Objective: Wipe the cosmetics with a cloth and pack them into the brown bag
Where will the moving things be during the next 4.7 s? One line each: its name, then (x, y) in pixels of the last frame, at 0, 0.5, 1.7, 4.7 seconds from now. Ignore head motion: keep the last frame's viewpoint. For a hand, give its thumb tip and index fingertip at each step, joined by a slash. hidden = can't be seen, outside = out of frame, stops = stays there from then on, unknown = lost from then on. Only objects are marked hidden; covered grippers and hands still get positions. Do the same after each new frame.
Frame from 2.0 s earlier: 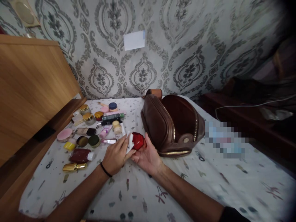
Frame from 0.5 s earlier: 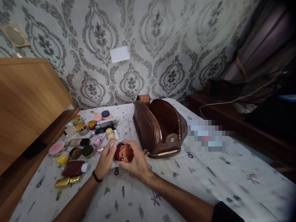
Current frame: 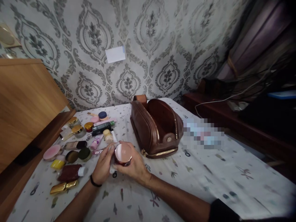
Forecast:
red jar with rose-gold lid: (123, 154) (125, 157) hidden (158, 115)
white wiping cloth: (112, 157) hidden hidden (100, 157)
left hand: (112, 145)/(119, 144) (128, 163)/(129, 147) (110, 153)/(113, 146) (142, 129)/(158, 120)
right hand: (112, 166)/(119, 143) (119, 162)/(120, 153) unknown

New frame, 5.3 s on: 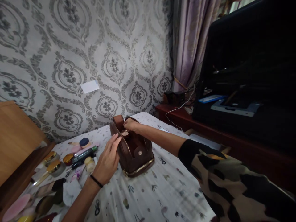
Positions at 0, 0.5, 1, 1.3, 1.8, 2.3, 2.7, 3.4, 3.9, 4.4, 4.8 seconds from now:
white wiping cloth: (71, 192) (60, 189) (75, 190) (65, 191) (37, 182) (33, 184) (33, 191) (10, 192) (91, 170) (86, 171) (83, 172)
round pink compact: (17, 207) (17, 207) (17, 207) (17, 207) (17, 207) (17, 207) (17, 203) (19, 193) (94, 183) (88, 186) (97, 174)
left hand: (114, 152)/(122, 137) (89, 176)/(94, 167) (76, 196)/(79, 186) (61, 188)/(67, 184) (22, 176)/(26, 175) (24, 184)/(28, 181) (29, 198)/(30, 193) (16, 192)/(14, 184) (95, 171)/(95, 166) unknown

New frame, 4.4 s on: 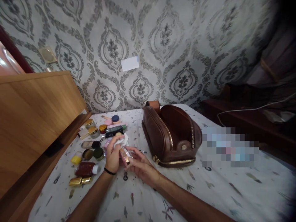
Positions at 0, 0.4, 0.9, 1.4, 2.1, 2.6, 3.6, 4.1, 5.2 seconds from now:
white wiping cloth: (129, 145) (125, 145) (125, 143) (132, 143) (126, 146) (125, 149) (133, 151) (127, 152) (128, 161)
round pink compact: (125, 158) (132, 151) (129, 155) (134, 157) (134, 148) (135, 145) (137, 149) (133, 153) (136, 158)
right hand: (130, 159)/(127, 149) (139, 144)/(130, 146) (132, 152)/(127, 149) (137, 148)/(132, 146) (141, 147)/(136, 145) (144, 143)/(137, 142) (139, 147)/(136, 144) (132, 159)/(131, 143) (137, 157)/(131, 154)

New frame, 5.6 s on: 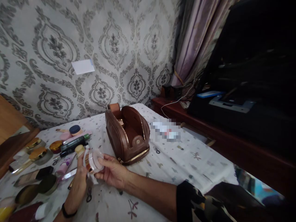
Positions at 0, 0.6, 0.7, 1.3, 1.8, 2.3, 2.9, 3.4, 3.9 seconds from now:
white wiping cloth: (90, 169) (79, 160) (83, 160) (80, 162) (85, 161) (90, 160) (84, 162) (84, 163) hidden
round pink compact: (94, 162) (95, 154) (93, 159) (86, 169) (89, 171) (92, 169) (92, 162) (88, 176) (89, 170)
left hand: (87, 160)/(88, 149) (82, 160)/(85, 150) (82, 162)/(88, 151) (83, 157)/(89, 155) (86, 158)/(94, 154) (87, 165)/(91, 151) (80, 159)/(85, 150) (87, 159)/(93, 152) unknown
right hand: (98, 159)/(95, 157) (98, 158)/(100, 154) (96, 159)/(97, 155) (94, 162)/(92, 162) (93, 164)/(91, 163) (95, 161)/(96, 159) (90, 170)/(92, 154) (89, 189)/(86, 161) (89, 180)/(88, 156)

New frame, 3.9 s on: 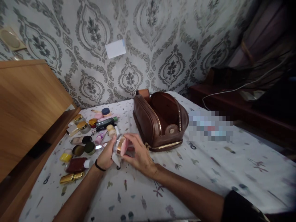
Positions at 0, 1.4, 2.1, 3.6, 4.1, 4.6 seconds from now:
white wiping cloth: hidden hidden (115, 153) (115, 149) (115, 151) (118, 143)
round pink compact: (122, 146) (128, 149) (127, 143) stops
right hand: (121, 155)/(122, 135) (124, 151)/(121, 134) (126, 146)/(123, 138) (126, 145)/(125, 138) (126, 143)/(126, 137) (125, 144)/(127, 132)

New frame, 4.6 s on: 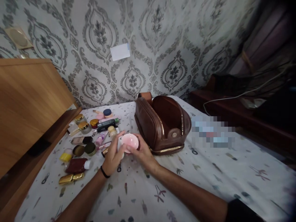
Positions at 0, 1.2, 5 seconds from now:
round pink compact: (130, 143) (172, 85) (156, 108)
left hand: (126, 142)/(125, 131) (119, 139)/(123, 138) unknown
right hand: (127, 145)/(129, 134) (165, 86)/(164, 78) (116, 166)/(105, 163)

